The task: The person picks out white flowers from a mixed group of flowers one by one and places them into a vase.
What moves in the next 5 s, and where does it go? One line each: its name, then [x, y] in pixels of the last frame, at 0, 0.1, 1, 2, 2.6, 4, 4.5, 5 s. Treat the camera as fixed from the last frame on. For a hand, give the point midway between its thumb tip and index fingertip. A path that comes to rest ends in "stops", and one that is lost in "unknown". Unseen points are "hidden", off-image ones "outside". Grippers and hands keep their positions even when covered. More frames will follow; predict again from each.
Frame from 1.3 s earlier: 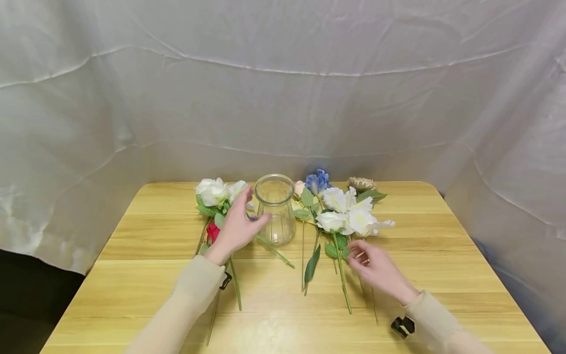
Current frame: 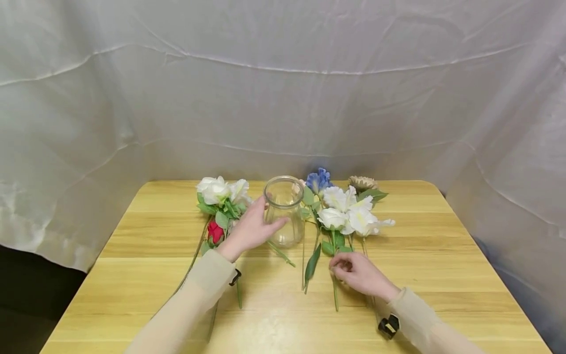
white rose with leafy stem: [334, 244] [334, 244] [335, 238] [336, 235] [336, 231] [337, 203] [336, 175] [333, 144]
left hand: [284, 206] [285, 209] [278, 215] [283, 218] [286, 217] [292, 211] stops
right hand: [332, 269] [332, 268] [336, 258] [341, 246] [339, 246] [335, 224] [333, 192] [321, 168]

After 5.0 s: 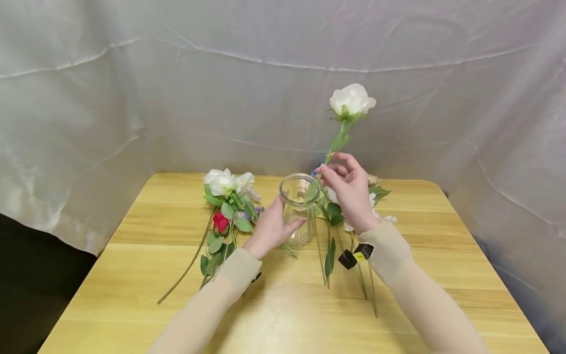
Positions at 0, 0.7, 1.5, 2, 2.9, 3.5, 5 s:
white rose with leafy stem: [338, 140] [312, 143] [307, 163] [304, 171] [296, 188] stops
right hand: [326, 162] [308, 165] [308, 175] [309, 182] [314, 185] [333, 192] [378, 253]

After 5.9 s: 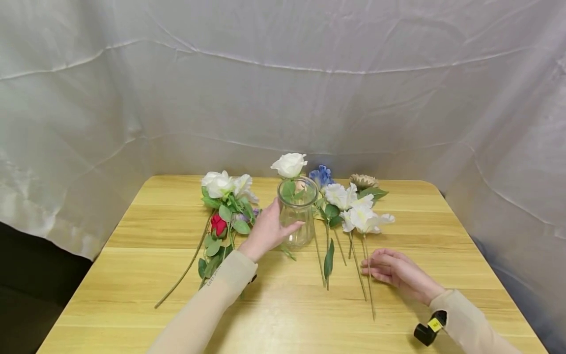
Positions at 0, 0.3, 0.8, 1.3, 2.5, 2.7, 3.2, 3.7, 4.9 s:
white iris with thin stem: [365, 243] [366, 243] [370, 243] [370, 241] [374, 221] [374, 214] [369, 201] [358, 178] [338, 119]
right hand: [371, 259] [372, 254] [368, 253] [367, 252] [370, 234] [371, 228] [365, 213] [353, 192] [326, 137]

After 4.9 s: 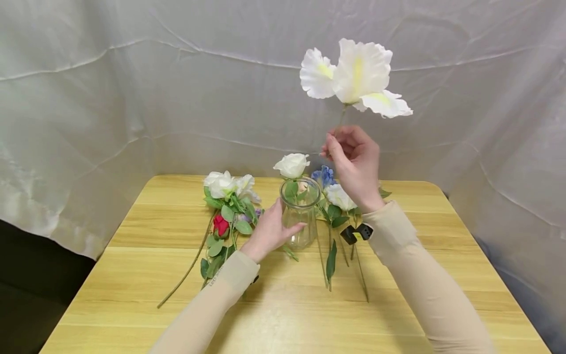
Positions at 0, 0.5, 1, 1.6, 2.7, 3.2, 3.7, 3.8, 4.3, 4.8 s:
white iris with thin stem: [342, 120] [323, 136] [318, 153] [316, 163] [312, 175] [315, 175] [312, 177] stops
right hand: [329, 138] [316, 150] [314, 165] [314, 170] [313, 178] [316, 176] [313, 180] [312, 181] [315, 183] [324, 198]

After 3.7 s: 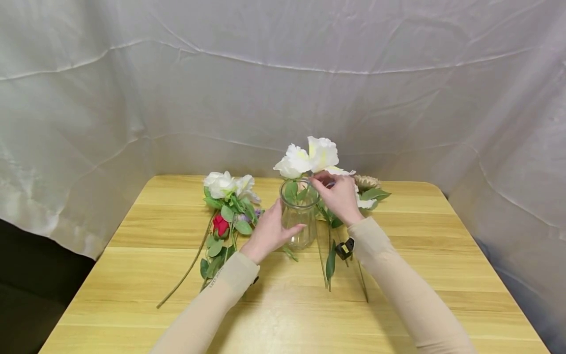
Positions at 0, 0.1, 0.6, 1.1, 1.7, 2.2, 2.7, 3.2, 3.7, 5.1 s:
left hand: [299, 210] [299, 210] [298, 209] [301, 209] [275, 208] [229, 212] [215, 227] [217, 231] [220, 233] [220, 236]
right hand: [313, 181] [312, 181] [315, 183] [324, 198] [311, 220] [292, 225] [272, 241] [263, 250] [264, 260] [247, 238]

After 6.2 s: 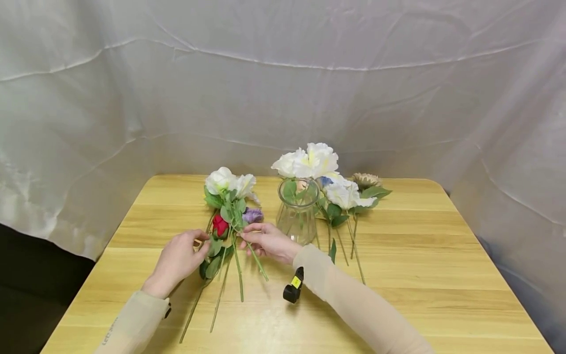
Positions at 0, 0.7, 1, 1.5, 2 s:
white rose with leafy stem: [236, 213] [241, 201] [245, 193] [245, 182] [276, 151]
left hand: [212, 240] [214, 236] [218, 233] [233, 223] [251, 216]
right hand: [242, 235] [248, 228] [255, 224] [260, 217] [283, 185]

